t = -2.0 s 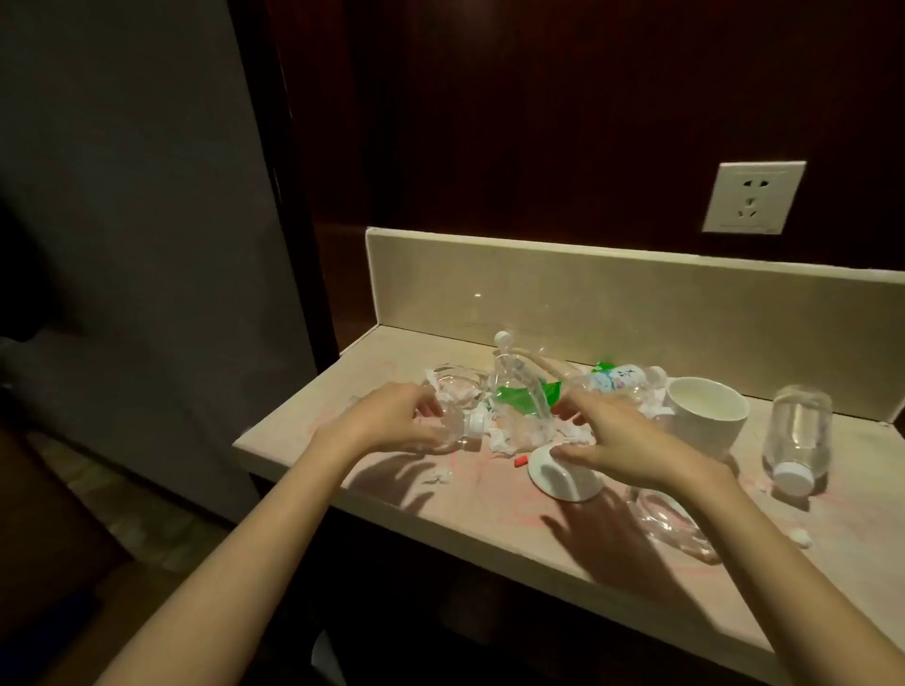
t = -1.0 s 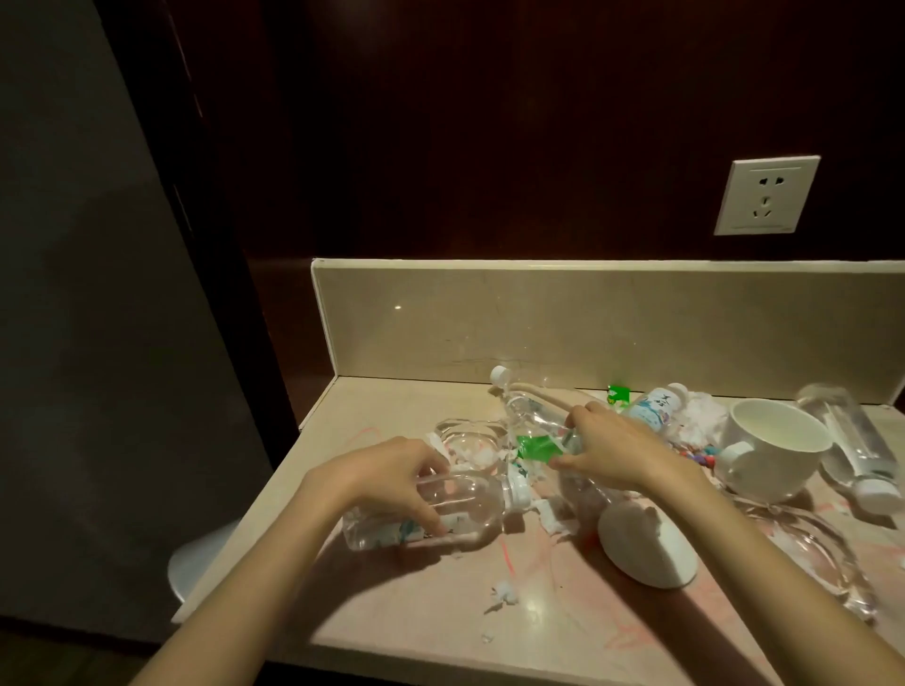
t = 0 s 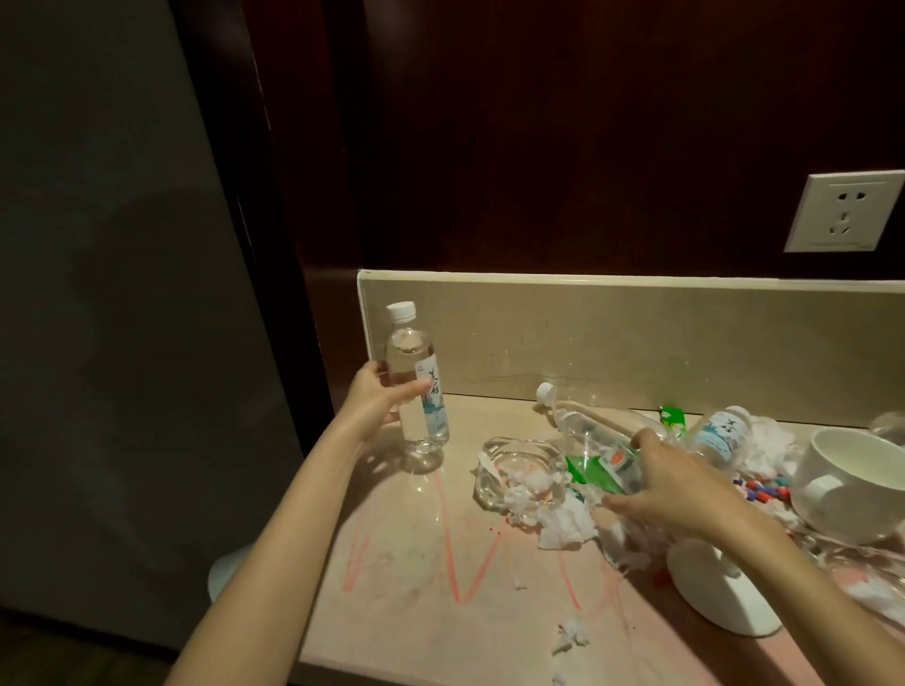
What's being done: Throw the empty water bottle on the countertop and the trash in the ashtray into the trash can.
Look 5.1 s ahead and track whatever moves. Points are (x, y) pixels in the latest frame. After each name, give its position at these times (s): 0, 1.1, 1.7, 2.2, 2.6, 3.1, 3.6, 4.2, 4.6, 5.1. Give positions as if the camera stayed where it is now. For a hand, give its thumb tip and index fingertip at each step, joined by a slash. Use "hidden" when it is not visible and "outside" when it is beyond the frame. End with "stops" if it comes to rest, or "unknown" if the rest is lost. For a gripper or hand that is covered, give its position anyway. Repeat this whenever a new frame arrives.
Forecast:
empty clear bottle without cap: (611, 474) (575, 381) (542, 477) outside outside outside outside hidden hidden hidden
left hand: (434, 385)/(406, 366) (558, 435)/(526, 387) (519, 488)/(527, 447) outside/(390, 611) outside outside outside outside outside (527, 542)/(521, 506)
right hand: (598, 492)/(627, 445) (542, 452)/(594, 380) (570, 458)/(577, 390) outside/(420, 611) outside outside outside outside outside (612, 554)/(606, 520)

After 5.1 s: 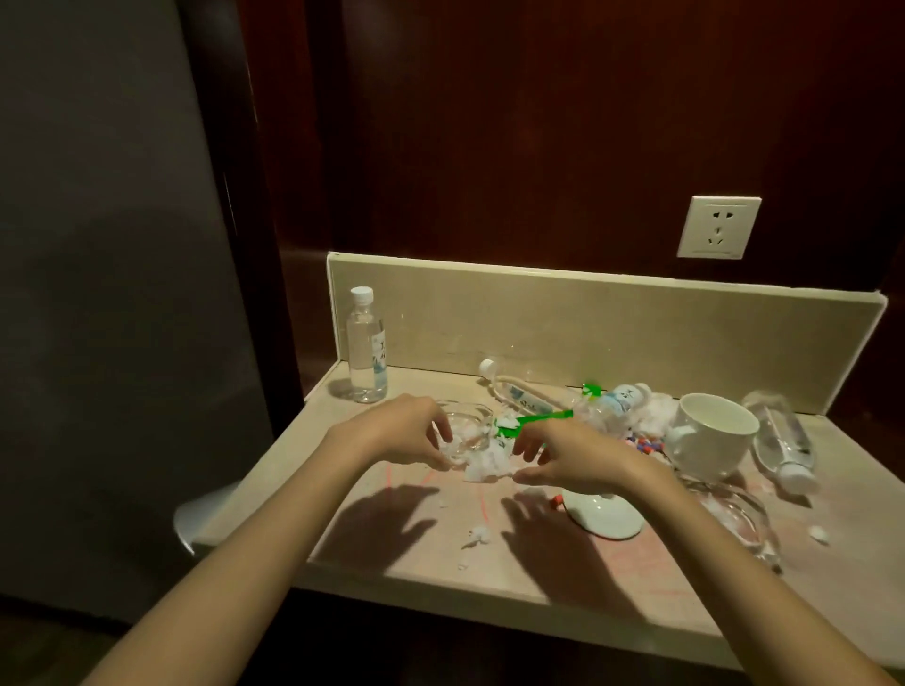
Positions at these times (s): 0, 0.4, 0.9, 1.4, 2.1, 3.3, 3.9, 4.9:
square glass ashtray: (467, 430) (467, 430) (456, 427) (456, 400) (444, 406) outside outside outside
bunch of white tissue scraps: (470, 437) (470, 437) (458, 429) (458, 400) (443, 409) outside outside hidden
left hand: (448, 464)/(448, 441) (422, 411)/(416, 405) (436, 414)/(423, 418) (434, 379)/(429, 392) (423, 385)/(424, 396) outside outside outside
right hand: (511, 470)/(513, 450) (505, 421)/(507, 425) (481, 411)/(494, 428) (483, 380)/(489, 399) (466, 394)/(466, 416) outside outside outside

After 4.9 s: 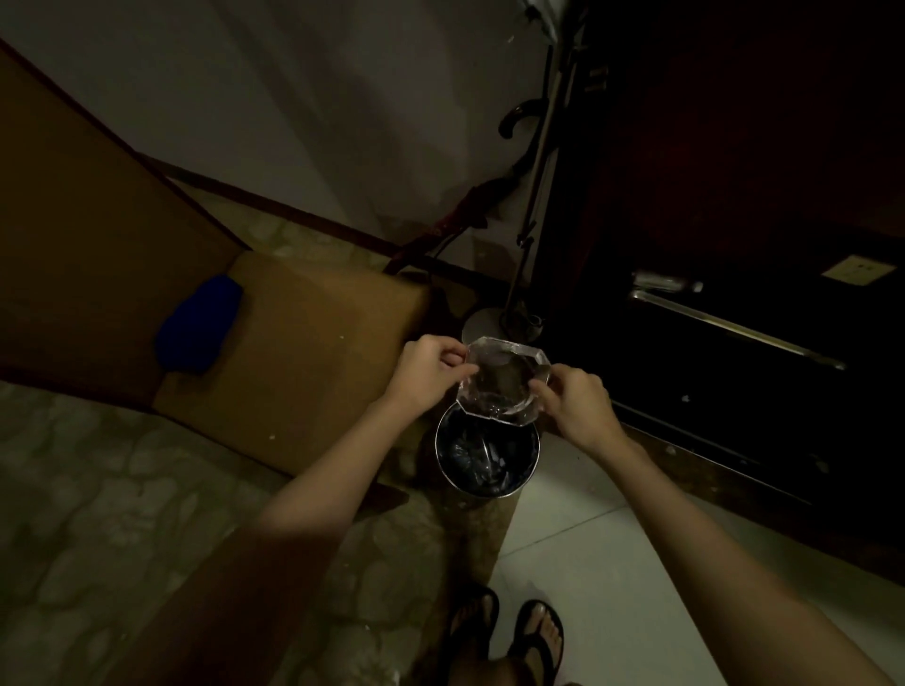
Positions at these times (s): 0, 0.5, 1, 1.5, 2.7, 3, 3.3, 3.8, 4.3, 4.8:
square glass ashtray: (502, 380) (533, 327) hidden hidden outside stops
left hand: (473, 368)/(468, 357) (478, 296)/(468, 297) unknown
right hand: (532, 378)/(538, 388) (593, 292)/(613, 340) unknown

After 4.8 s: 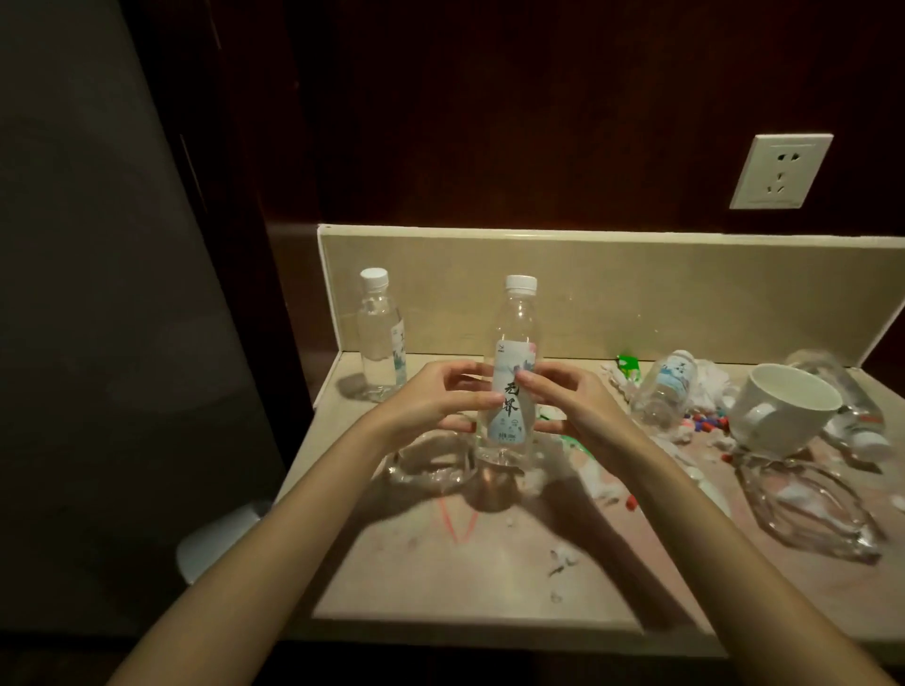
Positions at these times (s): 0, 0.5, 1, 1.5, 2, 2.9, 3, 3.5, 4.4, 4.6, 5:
empty water bottle with white cap: (513, 375) (330, 593) outside outside outside hidden hidden hidden hidden hidden hidden
empty water bottle with white cap: (663, 392) (663, 392) (663, 392) (663, 392) (663, 392) (663, 392) (663, 392) (663, 392) (648, 380) (652, 323) (651, 297)
left hand: (503, 399)/(506, 376) (302, 672)/(324, 579) outside outside outside (405, 633)/(421, 570) (450, 566)/(460, 515) (594, 407)/(589, 385) (661, 383)/(639, 385) (667, 335)/(656, 336) (654, 333)/(656, 312)
right hand: (517, 373)/(508, 373) (316, 603)/(334, 546) outside outside outside (462, 652)/(459, 590) (509, 580)/(505, 532) (636, 425)/(630, 402) (704, 359)/(699, 364) (692, 329)/(700, 330) (663, 298)/(661, 289)

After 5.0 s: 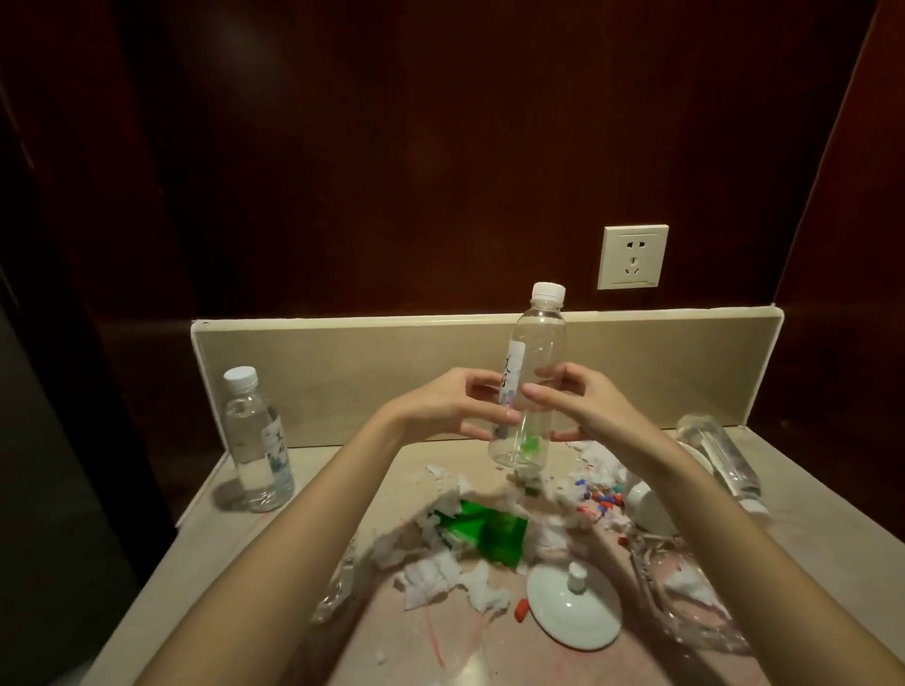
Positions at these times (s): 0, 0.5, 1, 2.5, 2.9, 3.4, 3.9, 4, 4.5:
empty water bottle with white cap: (527, 379) (450, 444) (279, 597) outside stops
left hand: (520, 421)/(527, 397) (445, 504)/(450, 465) outside/(253, 626) outside outside outside outside outside/(611, 679) (666, 565)/(629, 556)
right hand: (521, 387)/(529, 374) (437, 476)/(442, 444) (197, 674)/(240, 588) outside outside outside outside outside/(652, 682) (746, 614)/(737, 583)

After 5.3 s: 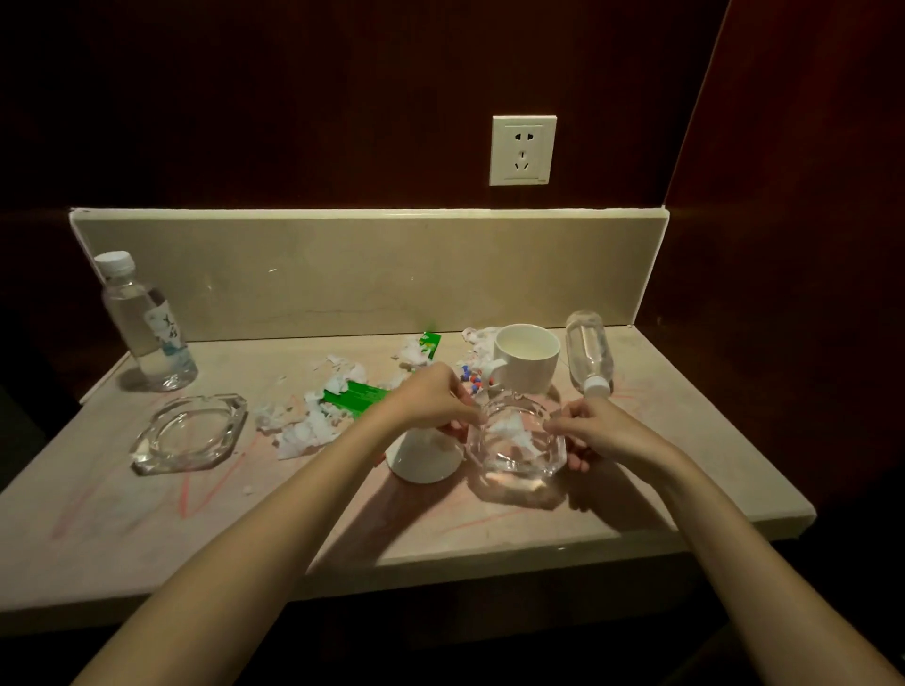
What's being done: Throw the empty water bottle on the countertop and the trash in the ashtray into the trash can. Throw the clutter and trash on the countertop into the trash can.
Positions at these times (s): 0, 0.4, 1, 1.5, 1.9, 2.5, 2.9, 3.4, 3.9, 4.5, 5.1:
square glass ashtray: (515, 436) (408, 476) outside outside outside outside outside outside (13, 623) (95, 529) (98, 524)
piece of white tissue: (513, 433) (404, 472) outside outside outside outside hidden hidden hidden hidden hidden
left hand: (481, 421)/(470, 421) (357, 467)/(346, 458) outside outside outside outside outside outside outside (71, 516)/(60, 512) (273, 393)/(276, 385)
right hand: (540, 425)/(545, 434) (429, 464)/(443, 474) outside outside outside outside outside outside (101, 582)/(111, 607) (156, 499)/(180, 476) (301, 436)/(313, 437)

